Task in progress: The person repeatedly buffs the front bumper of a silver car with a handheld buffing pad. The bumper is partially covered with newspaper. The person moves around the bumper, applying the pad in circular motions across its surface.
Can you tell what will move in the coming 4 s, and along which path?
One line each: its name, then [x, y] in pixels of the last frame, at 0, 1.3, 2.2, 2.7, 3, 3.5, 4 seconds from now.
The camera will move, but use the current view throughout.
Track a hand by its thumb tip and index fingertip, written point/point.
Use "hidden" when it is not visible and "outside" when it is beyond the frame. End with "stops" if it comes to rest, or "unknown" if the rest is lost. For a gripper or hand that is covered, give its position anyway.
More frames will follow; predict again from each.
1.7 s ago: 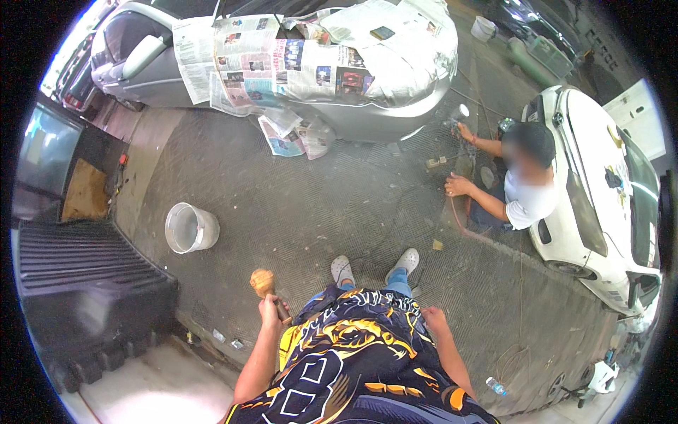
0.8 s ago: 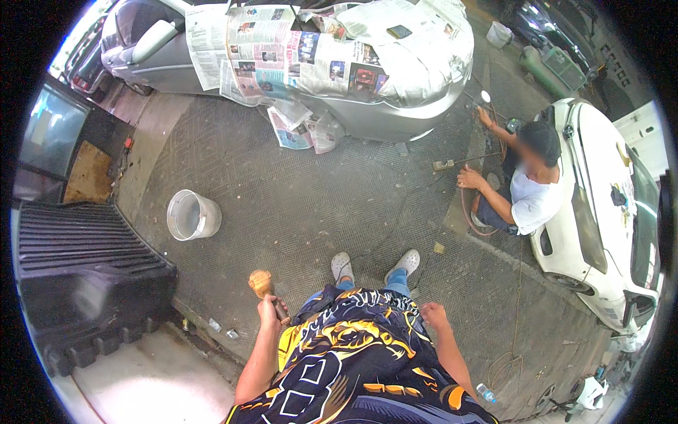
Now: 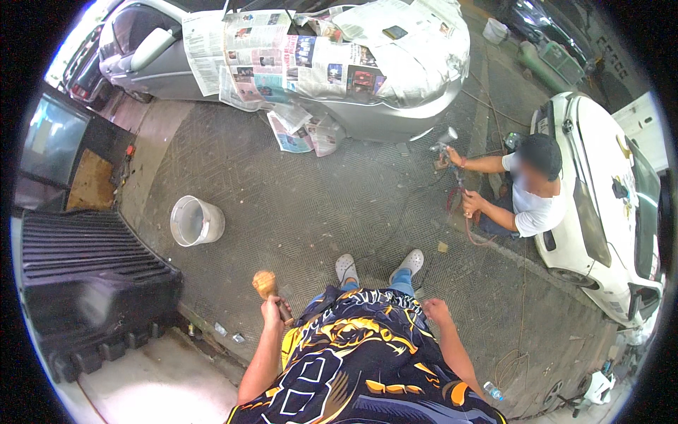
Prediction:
orange heat gun: [266, 285] [266, 282] [268, 288] [267, 288] [271, 261] [238, 288] [194, 284]
left hand: [278, 298]/[280, 299] [277, 296]/[281, 299] [277, 298]/[281, 299] [278, 298]/[279, 299] [281, 277]/[283, 274] [252, 299]/[258, 299] [205, 282]/[207, 279]
right hand: [425, 303]/[424, 306] [422, 310]/[421, 311] [426, 311]/[425, 313] [430, 304]/[429, 304] [434, 308]/[433, 309] [421, 317]/[418, 318] [390, 311]/[385, 314]

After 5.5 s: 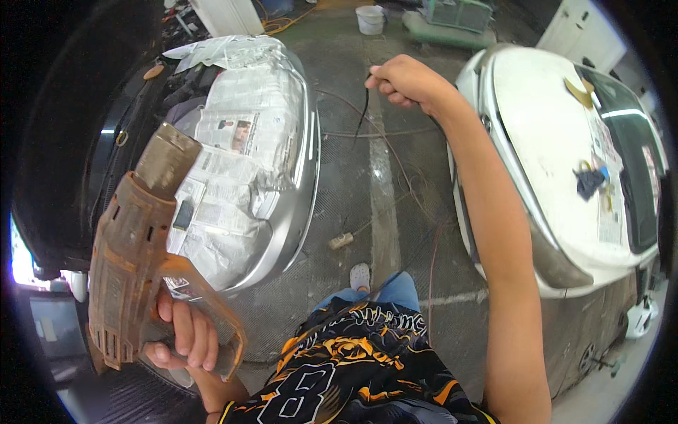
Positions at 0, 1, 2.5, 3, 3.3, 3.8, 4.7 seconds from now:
orange heat gun: [138, 254] outside [343, 57] [338, 0] [350, 22] [357, 38] [334, 30]
black power cord: [363, 109] [393, 12] [382, 31] [374, 21] [375, 15] [358, 21] [359, 32]
left hand: [163, 352]/[161, 306] [387, 5]/[369, 9] [344, 56]/[347, 58] outside/[349, 1] [351, 20]/[353, 22] [360, 33]/[364, 35] [342, 24]/[344, 26]
right hand: [374, 72]/[372, 90] [394, 12]/[395, 18] [407, 23]/[403, 30] [397, 21]/[397, 26] [379, 16]/[380, 19] [353, 17]/[354, 20] [352, 31]/[350, 32]

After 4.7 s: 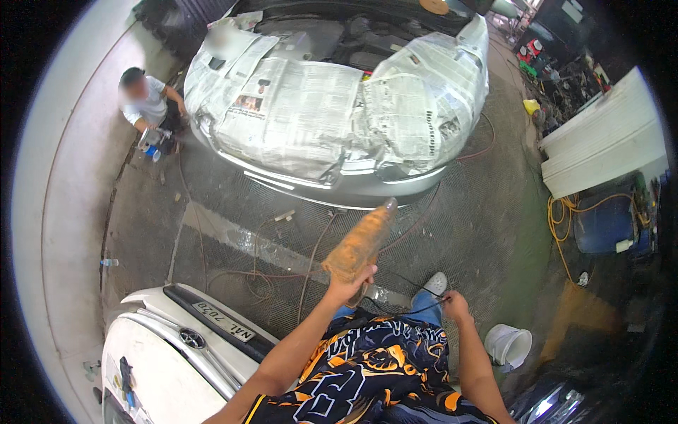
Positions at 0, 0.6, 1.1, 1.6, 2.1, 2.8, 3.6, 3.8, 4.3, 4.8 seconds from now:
orange heat gun: [358, 246] [447, 238] [523, 153] [433, 230] [516, 162] [473, 207] [433, 243] [491, 210] [496, 235] [392, 256]
black power cord: [418, 308] [432, 308] [454, 260] [448, 304] [441, 256] [449, 294] [446, 300] [447, 287] [494, 289] [458, 286]
left hand: [370, 268]/[365, 269] [460, 249]/[454, 249] [524, 168]/[522, 167] [437, 241]/[427, 237] [513, 175]/[509, 180] [474, 217]/[472, 219] [441, 255]/[433, 250] [498, 226]/[493, 226] [511, 246]/[506, 249] [417, 256]/[413, 260]
right hand: [445, 302]/[445, 299] [450, 306]/[446, 303] [464, 292]/[462, 295] [456, 308]/[458, 306] [455, 301]/[455, 300] [456, 300]/[456, 299] [456, 301]/[456, 298] [457, 298]/[457, 292] [492, 270]/[498, 267] [477, 281]/[476, 275]

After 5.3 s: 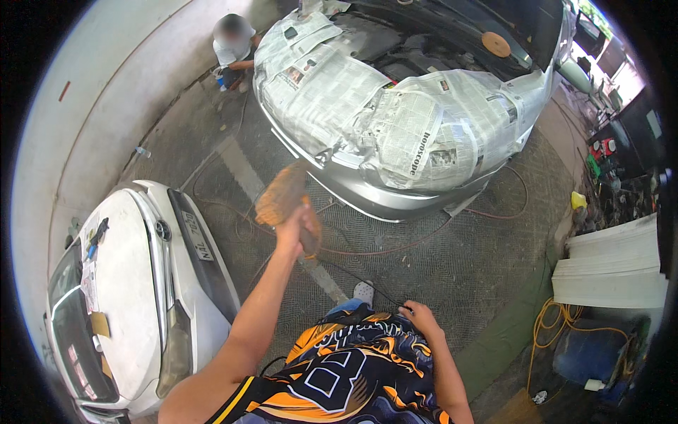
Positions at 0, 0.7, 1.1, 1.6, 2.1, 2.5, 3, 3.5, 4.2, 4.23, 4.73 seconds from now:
orange heat gun: [284, 199] [457, 233] [507, 209] [501, 232] [433, 256] [312, 269] [329, 266] [359, 282] [340, 276] [350, 283] [263, 236]
black power cord: [366, 286] [416, 329] [455, 283] [450, 310] [434, 331] [400, 315] [415, 298] [404, 332] [393, 333] [403, 330] [376, 316]
left hand: [306, 207]/[303, 211] [469, 252]/[466, 252] [512, 228]/[507, 224] [509, 248]/[503, 247] [444, 266]/[440, 266] [331, 274]/[330, 277] [341, 276]/[340, 276] [362, 296]/[360, 283] [335, 289]/[336, 283] [340, 296]/[342, 287] [289, 244]/[289, 245]
right hand: [401, 311]/[405, 308] [436, 330]/[437, 324] [454, 308]/[452, 308] [453, 324]/[455, 321] [452, 333]/[454, 330] [433, 325]/[437, 322] [430, 320]/[433, 316] [415, 321]/[418, 317] [400, 327]/[405, 322] [399, 327]/[402, 319] [384, 319]/[389, 315]

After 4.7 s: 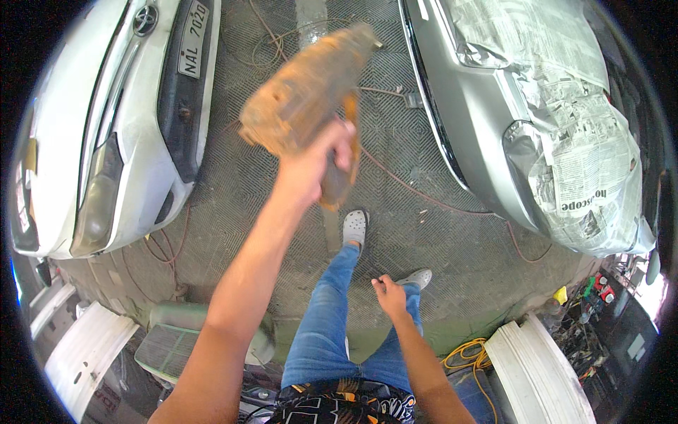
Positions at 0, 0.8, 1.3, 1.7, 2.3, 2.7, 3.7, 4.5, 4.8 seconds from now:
orange heat gun: [307, 95] [356, 140] [354, 153] [381, 197] [330, 168] [436, 300] [425, 303] [508, 311] [557, 300]
black power cord: [366, 272] [371, 283] [403, 256] [425, 285] [398, 299] [379, 309] [404, 327] [389, 327] [442, 298]
left hand: [354, 147]/[349, 147] [377, 180]/[374, 179] [371, 190]/[369, 189] [395, 216]/[393, 220] [350, 190]/[346, 194] [421, 323]/[434, 294] [407, 320]/[412, 304] [498, 331]/[495, 331] [539, 312]/[534, 313]
right hand: [373, 284]/[380, 282] [378, 291]/[384, 288] [415, 301]/[411, 298] [419, 309]/[417, 304] [414, 311]/[415, 308] [394, 314]/[403, 309] [420, 327]/[423, 320] [398, 336]/[401, 328] [424, 327]/[425, 320]

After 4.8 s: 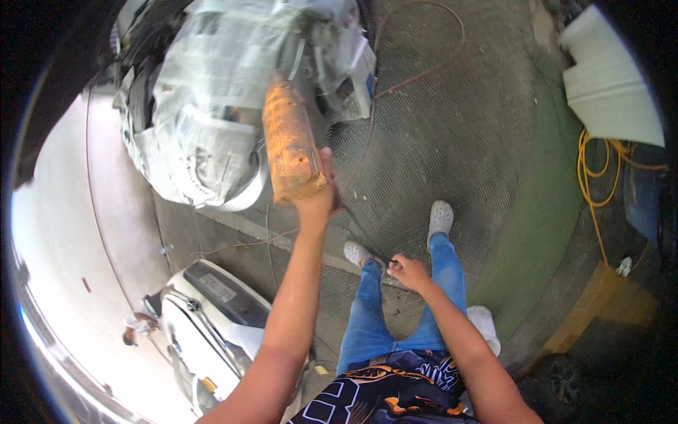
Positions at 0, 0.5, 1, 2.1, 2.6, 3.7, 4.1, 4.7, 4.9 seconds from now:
orange heat gun: [291, 143] [340, 210] [354, 220] [273, 271] [274, 259] [220, 243] [200, 249] [172, 243] [182, 244]
black power cord: [366, 244] [385, 288] [407, 279] [381, 248] [329, 268] [280, 288] [261, 284] [260, 274] [263, 273]
left hand: [327, 159]/[327, 169] [351, 219]/[336, 214] [373, 230]/[369, 231] [281, 273]/[285, 274] [283, 270]/[283, 272] [224, 252]/[221, 243] [203, 252]/[200, 250] [177, 244]/[178, 246] [185, 241]/[186, 242]
right hand: [390, 274]/[391, 266] [404, 284]/[403, 280] [426, 273]/[420, 266] [366, 225]/[372, 224] [326, 257]/[334, 260] [277, 289]/[279, 285] [259, 288]/[262, 286] [260, 292]/[264, 289] [262, 293]/[266, 291]

